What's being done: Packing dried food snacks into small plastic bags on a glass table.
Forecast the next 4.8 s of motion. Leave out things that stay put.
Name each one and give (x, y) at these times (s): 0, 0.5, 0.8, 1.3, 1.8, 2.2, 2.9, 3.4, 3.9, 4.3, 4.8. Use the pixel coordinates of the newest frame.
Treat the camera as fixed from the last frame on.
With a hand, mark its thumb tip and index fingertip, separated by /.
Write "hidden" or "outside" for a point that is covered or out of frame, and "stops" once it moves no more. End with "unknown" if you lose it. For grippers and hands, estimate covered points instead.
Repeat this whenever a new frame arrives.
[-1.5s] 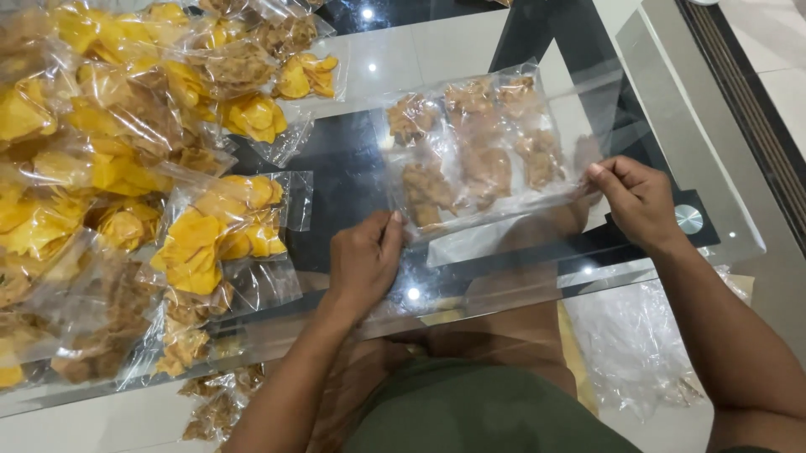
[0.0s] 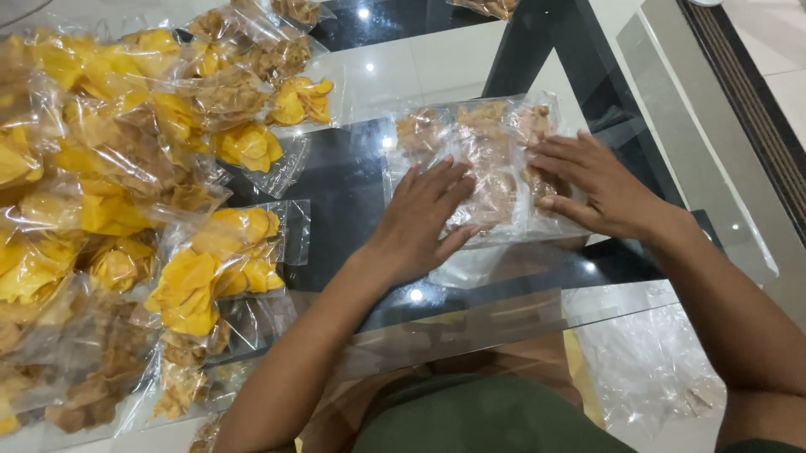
large clear bag filled with brown snack packets: (479, 170) (482, 174) (481, 174) (482, 173) (484, 165) (523, 88) (482, 128) (477, 123) (458, 106) (491, 86) outside
small zip bag of brown snacks: (485, 6) (485, 6) (485, 6) (485, 6) (485, 6) (485, 6) (485, 6) outside (412, 136) (379, 212) (398, 222)
left hand: (475, 230)/(474, 183) (380, 208)/(412, 182) (385, 204)/(406, 183) (393, 211)/(407, 182) (405, 234)/(410, 173) (419, 105)/(417, 103) (462, 165)/(451, 112) (496, 214)/(510, 174) (435, 140)/(417, 113) (384, 216)/(378, 194) (376, 224)/(368, 207)
right hand: (542, 204)/(525, 158) (583, 185)/(559, 157) (580, 206)/(554, 165) (578, 256)/(550, 164) (580, 188)/(559, 151) (667, 24)/(668, 75) (533, 35)/(556, 7) (483, 6)/outside (458, 206)/(436, 113) (492, 152)/(466, 122) (543, 34)/(522, 13)

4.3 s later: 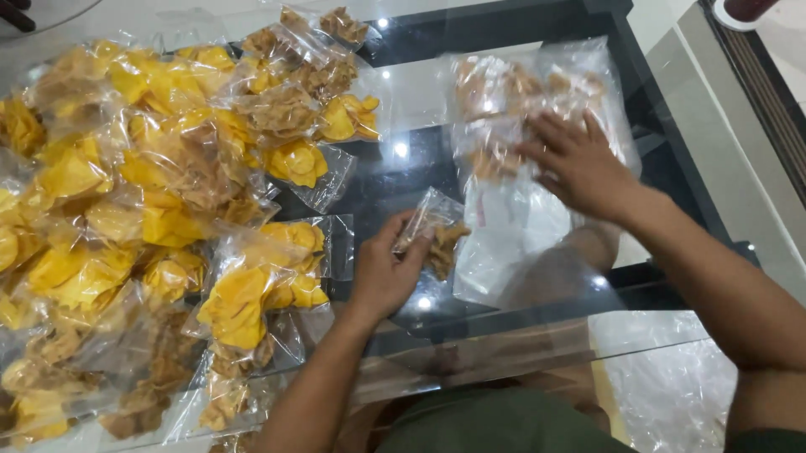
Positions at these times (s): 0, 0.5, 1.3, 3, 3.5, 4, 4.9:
large clear bag filled with brown snack packets: (539, 113) (586, 16) stops
small zip bag of brown snacks: (436, 237) (451, 247) (432, 220) stops
large clear plastic bag: hidden hidden hidden hidden (472, 131) (509, 94) (508, 120)
left hand: (433, 238)/(425, 215) (423, 245)/(415, 228) (390, 230)/(390, 189) (428, 246)/(431, 234) (422, 251)/(408, 202) (369, 212)/(402, 209) (349, 214)/(341, 191)
right hand: (536, 177)/(512, 147) (588, 62)/(568, 42) (654, 146)/(658, 99) (652, 172)/(654, 150) (445, 332)/(449, 317) outside (679, 54)/(682, 56)

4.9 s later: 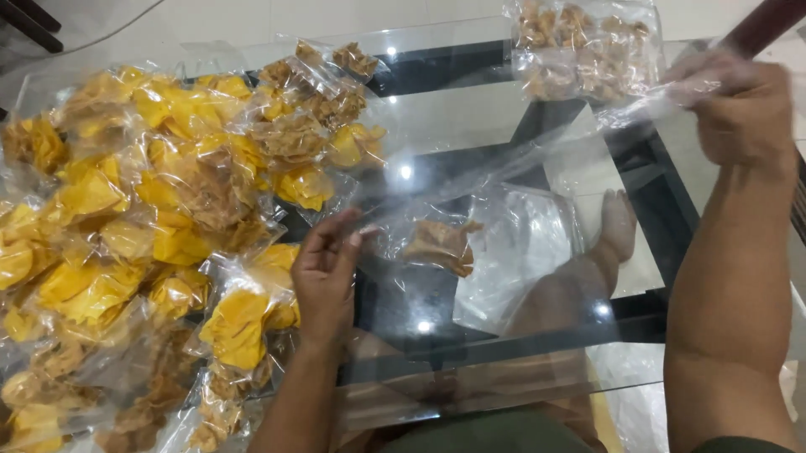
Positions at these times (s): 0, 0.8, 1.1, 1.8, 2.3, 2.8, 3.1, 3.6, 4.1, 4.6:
small zip bag of brown snacks: (438, 245) (438, 245) (434, 238) (430, 229) (484, 299) (552, 361) (579, 220) (508, 194) (479, 212) (472, 208)
large clear plastic bag: (516, 164) (513, 189) (515, 187) (507, 187) (472, 186) stops
left hand: (357, 238)/(349, 215) (480, 307)/(483, 301) (472, 306)/(472, 280) (481, 307)/(463, 250) (504, 355)/(492, 288) (543, 390)/(555, 331) (538, 221)/(582, 193) (519, 209)/(492, 135) (464, 166)/(467, 168) (466, 166)/(464, 157)
right hand: (675, 95)/(679, 97) (650, 141)/(636, 135) (649, 142)/(632, 137) (649, 148)/(627, 150) (670, 151)/(632, 125) (613, 246)/(582, 170) (710, 76)/(650, 29) (523, 144)/(513, 143) (506, 154)/(493, 149) (504, 160)/(498, 151)

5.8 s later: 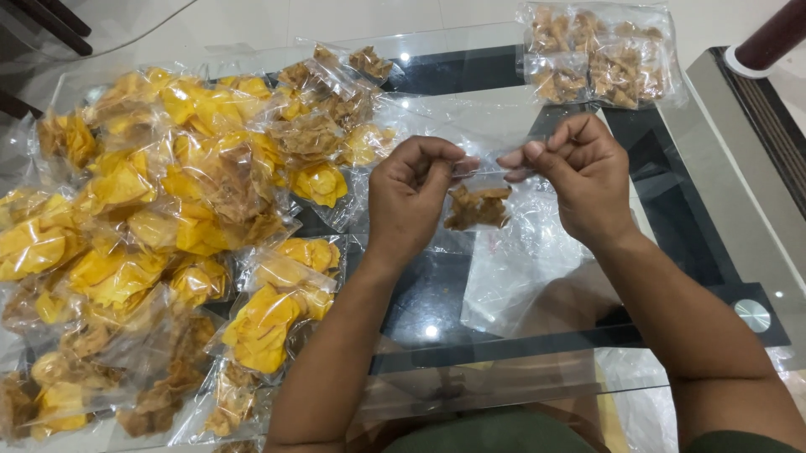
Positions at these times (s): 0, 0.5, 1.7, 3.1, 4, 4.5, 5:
small zip bag of brown snacks: (479, 199) (475, 196) (478, 201) (476, 189) (474, 182) (478, 208) (489, 238)
left hand: (450, 156)/(460, 155) (468, 176)/(462, 139) (466, 166)/(463, 155) (454, 178)/(452, 148) (461, 190)/(456, 142) (477, 198)/(467, 171) (501, 218)/(492, 187)
right hand: (529, 147)/(544, 140) (512, 169)/(506, 140) (526, 168)/(526, 156) (512, 183)/(510, 146) (516, 172)/(506, 159) (522, 176)/(514, 158) (519, 222)/(514, 209)

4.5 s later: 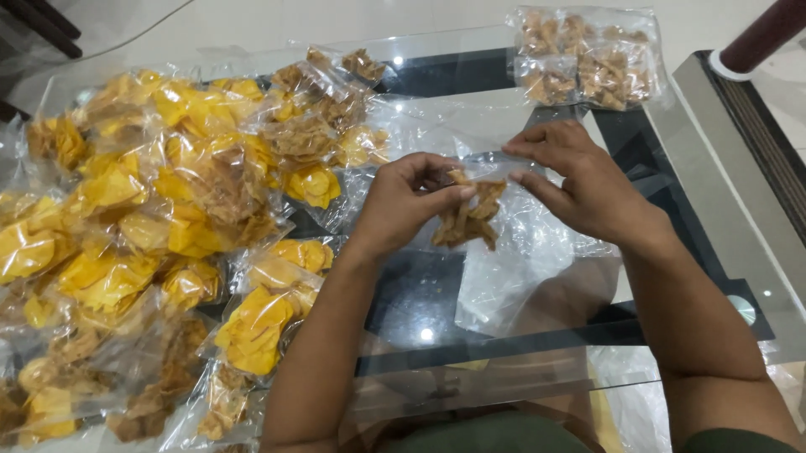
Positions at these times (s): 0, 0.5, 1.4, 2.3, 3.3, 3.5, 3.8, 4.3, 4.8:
small zip bag of brown snacks: (471, 206) (482, 236) (633, 137) (576, 181) (456, 248) (450, 245) (443, 234) (401, 255) hidden
large clear plastic bag: (477, 182) (477, 182) (477, 182) (487, 182) (498, 218) (489, 224) (489, 223) (507, 250) (512, 245)
left hand: (470, 197)/(459, 170) (493, 217)/(484, 186) (531, 204)/(509, 165) (535, 188)/(532, 166) (537, 301)/(560, 274) (534, 296)/(560, 273) (529, 301)/(557, 284) (552, 351)/(566, 303) (443, 275)/(437, 234)
right hand: (514, 174)/(506, 157) (511, 221)/(506, 208) (662, 143)/(684, 135) (617, 179)/(616, 172) (538, 279)/(511, 277) (519, 272)/(491, 281) (511, 259)/(478, 251) (460, 266)/(431, 263) (449, 280)/(433, 280)

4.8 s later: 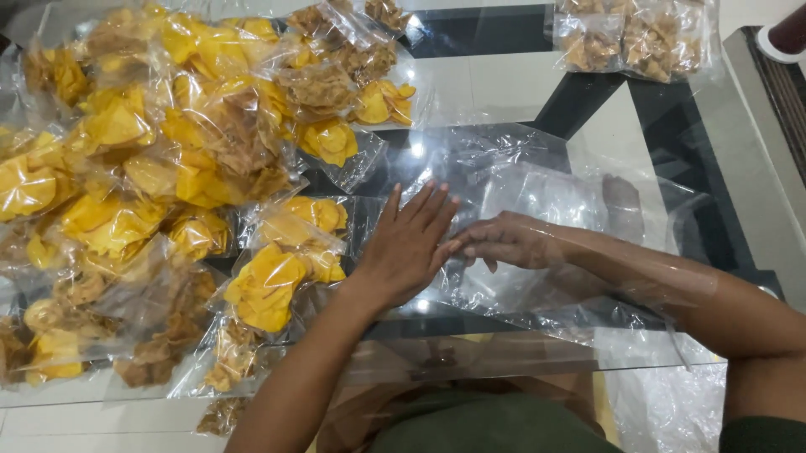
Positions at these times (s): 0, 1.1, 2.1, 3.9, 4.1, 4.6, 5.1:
small zip bag of brown snacks: hidden hidden (468, 179) (448, 197) stops
large clear plastic bag: (535, 220) (542, 180) (545, 163) stops
small zip bag of brown snacks: (388, 15) (388, 15) (388, 15) (388, 15) (388, 15) (384, 18) outside
left hand: (461, 247)/(457, 203) (494, 195)/(473, 151) (470, 197)/(458, 179) (414, 164)/(407, 141) (417, 165)/(406, 142) (424, 173)/(404, 140) (432, 173)/(412, 137)
right hand: (465, 252)/(448, 252) (700, 102)/(666, 112) (672, 126)/(681, 114) unknown

